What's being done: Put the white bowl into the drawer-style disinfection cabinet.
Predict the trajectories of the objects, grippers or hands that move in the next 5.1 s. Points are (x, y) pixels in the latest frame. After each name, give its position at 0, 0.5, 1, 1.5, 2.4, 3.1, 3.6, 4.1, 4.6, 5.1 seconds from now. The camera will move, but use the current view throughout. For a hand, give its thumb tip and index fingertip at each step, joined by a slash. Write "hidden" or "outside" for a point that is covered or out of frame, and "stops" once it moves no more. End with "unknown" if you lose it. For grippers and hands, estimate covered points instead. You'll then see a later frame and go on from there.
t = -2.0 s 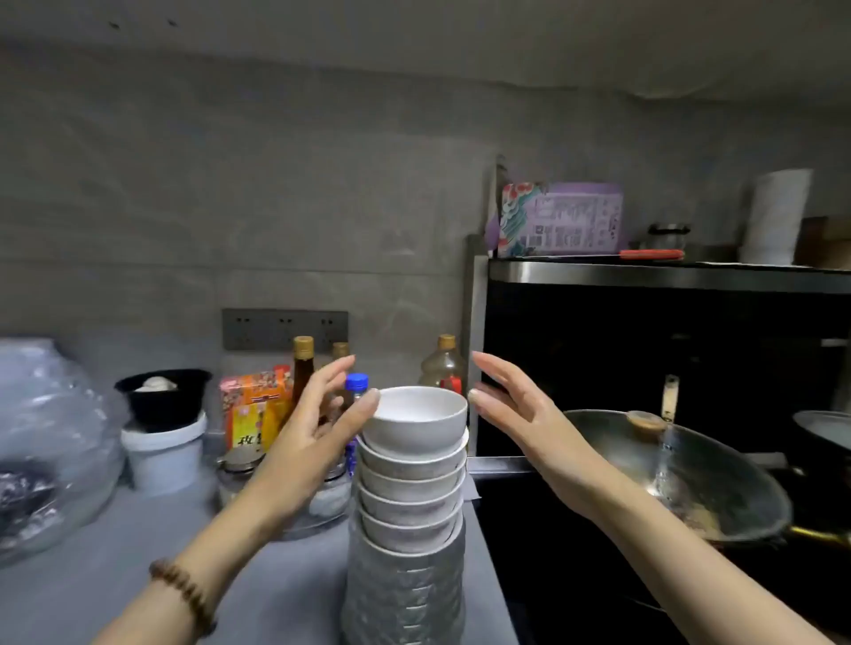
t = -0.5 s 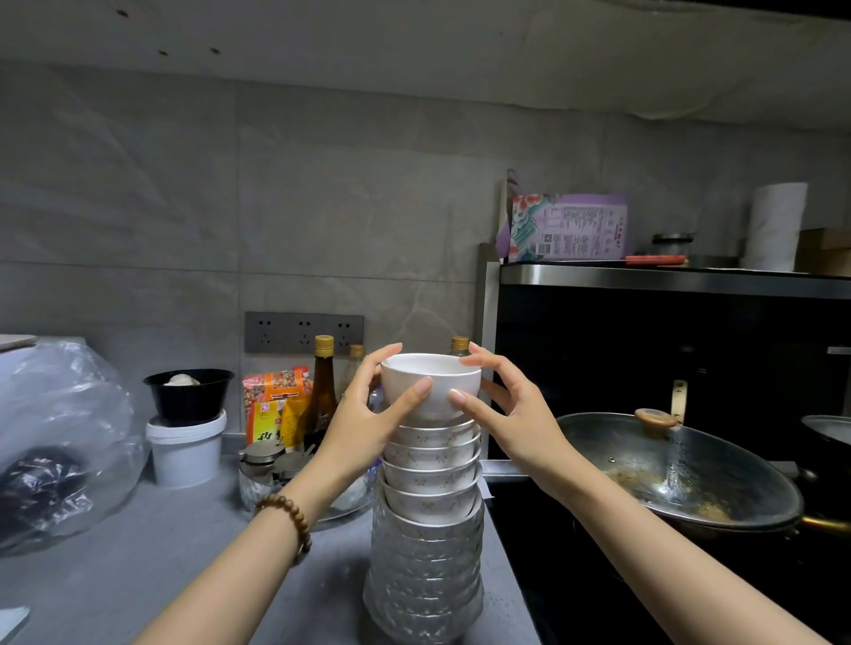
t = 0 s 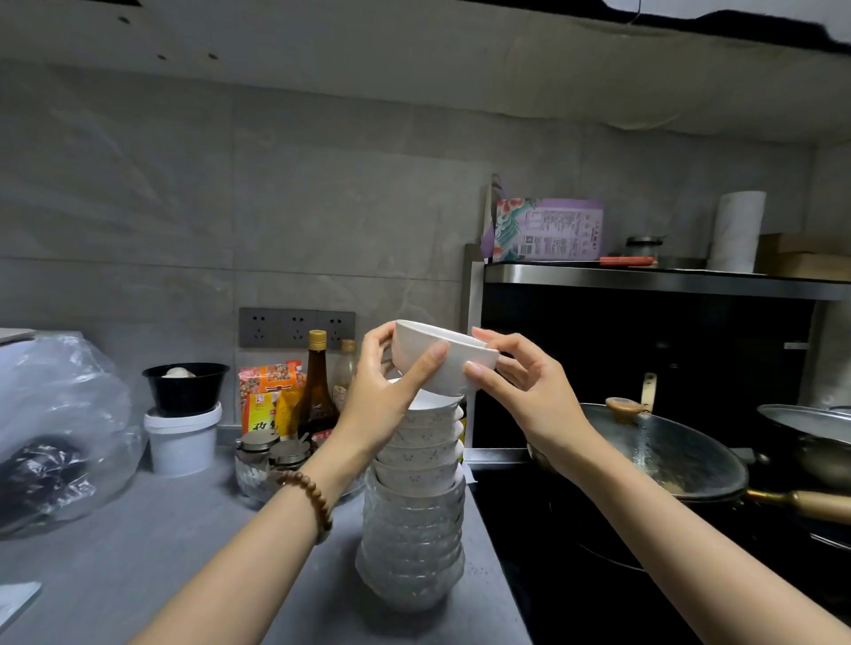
plain white bowl: (441, 358) (759, 567) outside outside outside outside outside stops
left hand: (439, 351)/(407, 317) (798, 601)/(733, 525) outside outside outside outside outside (535, 398)/(515, 340) (404, 407)/(384, 371) (414, 402)/(403, 382)
right hand: (467, 369)/(472, 360) outside/(794, 597) outside outside outside outside outside (628, 448)/(603, 404) (441, 409)/(439, 379) (429, 419)/(433, 416)

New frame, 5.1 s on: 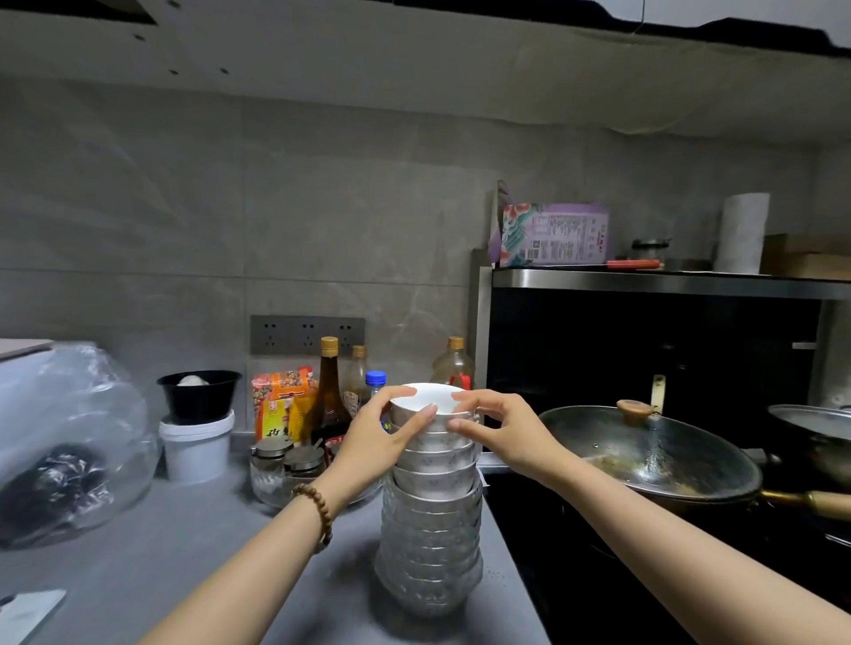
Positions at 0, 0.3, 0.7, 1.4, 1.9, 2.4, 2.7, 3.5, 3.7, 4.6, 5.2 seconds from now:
white patterned bowl: (431, 407) (433, 398) (532, 366) outside outside outside outside outside stops
left hand: (433, 407)/(420, 388) (437, 387)/(422, 369) (549, 360)/(498, 321) outside outside outside outside outside outside (442, 427)/(425, 382) (431, 432)/(419, 404)
right hand: (447, 424)/(451, 421) (448, 402)/(448, 392) (584, 375)/(569, 363) outside outside outside outside outside outside (521, 437)/(522, 391) (449, 438)/(448, 425)

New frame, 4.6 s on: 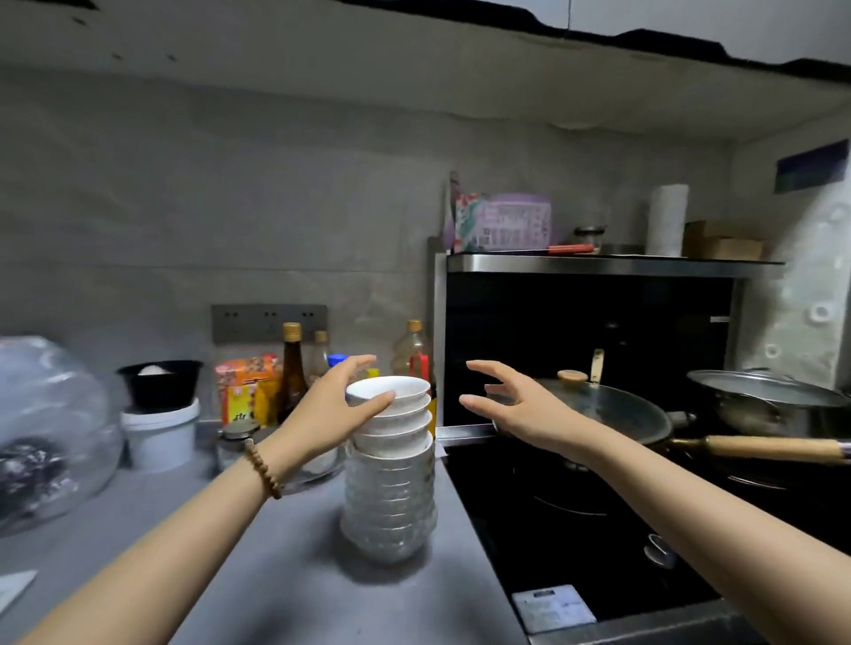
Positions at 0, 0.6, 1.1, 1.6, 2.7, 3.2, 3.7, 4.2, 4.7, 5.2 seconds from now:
white patterned bowl: (390, 395) (380, 390) (377, 371) (520, 369) outside outside outside outside outside outside
left hand: (393, 392)/(379, 355) (386, 399)/(376, 377) (387, 373)/(365, 341) (524, 357)/(482, 330) outside outside outside outside outside (707, 492)/(686, 447)
right hand: (459, 395)/(463, 358) (402, 403)/(401, 393) (399, 378)/(401, 373) (539, 369)/(537, 380) outside outside outside outside outside (765, 530)/(748, 489)

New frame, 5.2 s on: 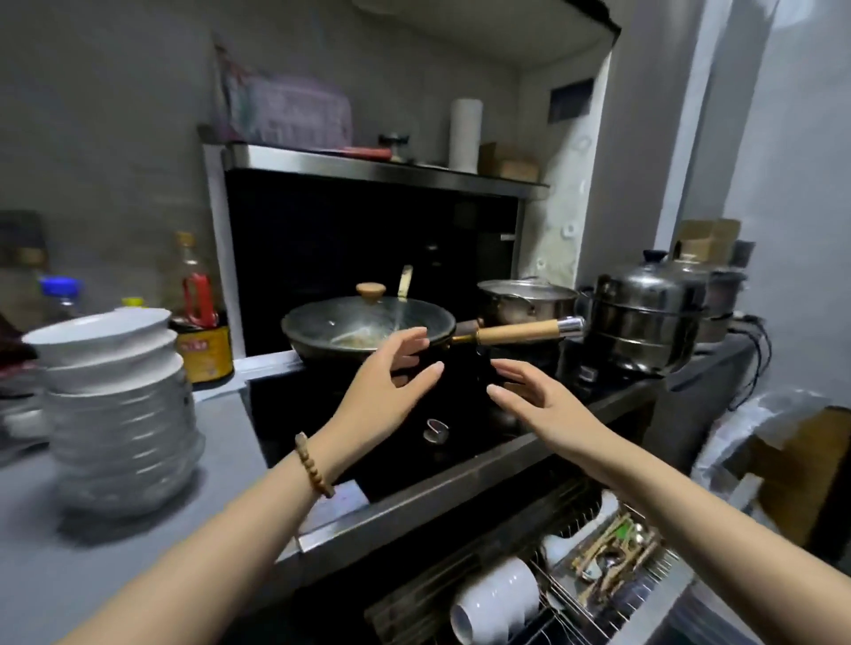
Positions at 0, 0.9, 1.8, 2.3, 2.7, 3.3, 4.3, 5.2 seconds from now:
white patterned bowl: (101, 338) (101, 338) (75, 288) (299, 302) (471, 436) (490, 592) (460, 623) (464, 614)
left hand: (441, 366)/(432, 330) (42, 335)/(21, 303) (41, 268)/(30, 242) (281, 277)/(287, 280) (468, 410)/(456, 411) (488, 566)/(476, 562) (462, 602)/(435, 598) (460, 597)/(431, 594)
right hand: (486, 390)/(483, 361) (116, 327)/(127, 292) (101, 279)/(109, 271) (319, 264)/(318, 300) (496, 414)/(485, 443) (497, 566)/(484, 577) (473, 616)/(475, 617) (482, 600)/(489, 600)

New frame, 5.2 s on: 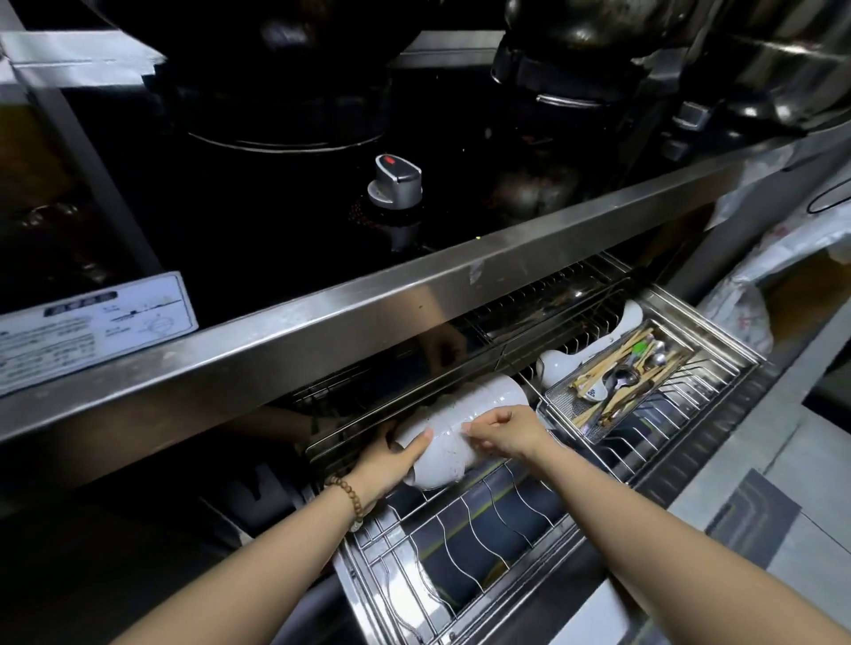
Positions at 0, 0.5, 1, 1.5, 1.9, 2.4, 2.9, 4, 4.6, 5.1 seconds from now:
white patterned bowl: hidden hidden hidden hidden hidden hidden hidden (439, 489) (403, 464) (408, 465)
left hand: (430, 429)/(395, 417) (499, 398)/(461, 352) unknown
right hand: (460, 431)/(470, 434) (603, 328)/(590, 329) unknown

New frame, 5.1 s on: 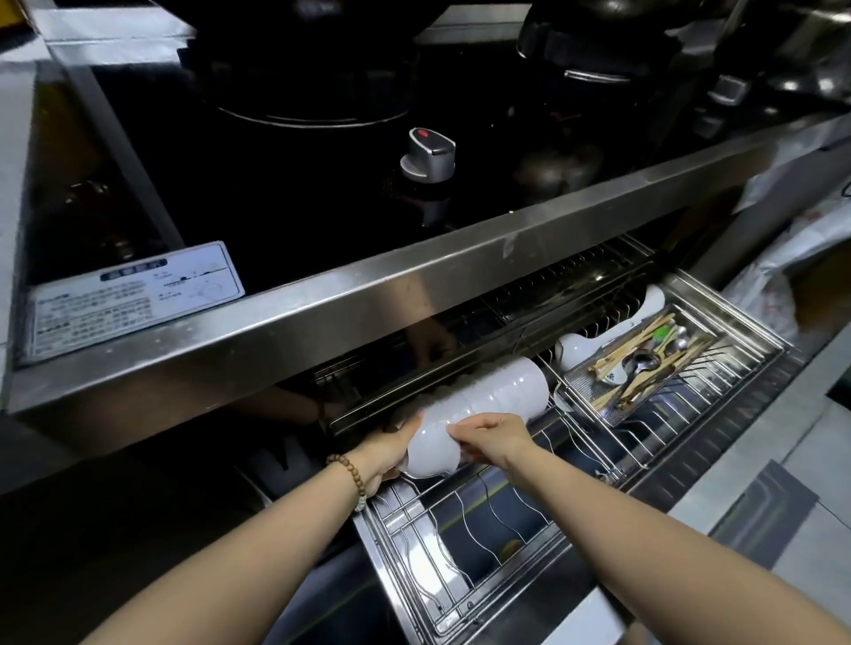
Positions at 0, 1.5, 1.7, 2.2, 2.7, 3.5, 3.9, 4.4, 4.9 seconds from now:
white patterned bowl: (428, 442) (394, 583) stops
white patterned bowl: hidden hidden hidden hidden hidden hidden hidden (392, 104) (467, 463)
left hand: (422, 407)/(417, 441) (536, 316)/(518, 242) unknown
right hand: (447, 434)/(456, 436) (669, 240)/(667, 206) outside unknown

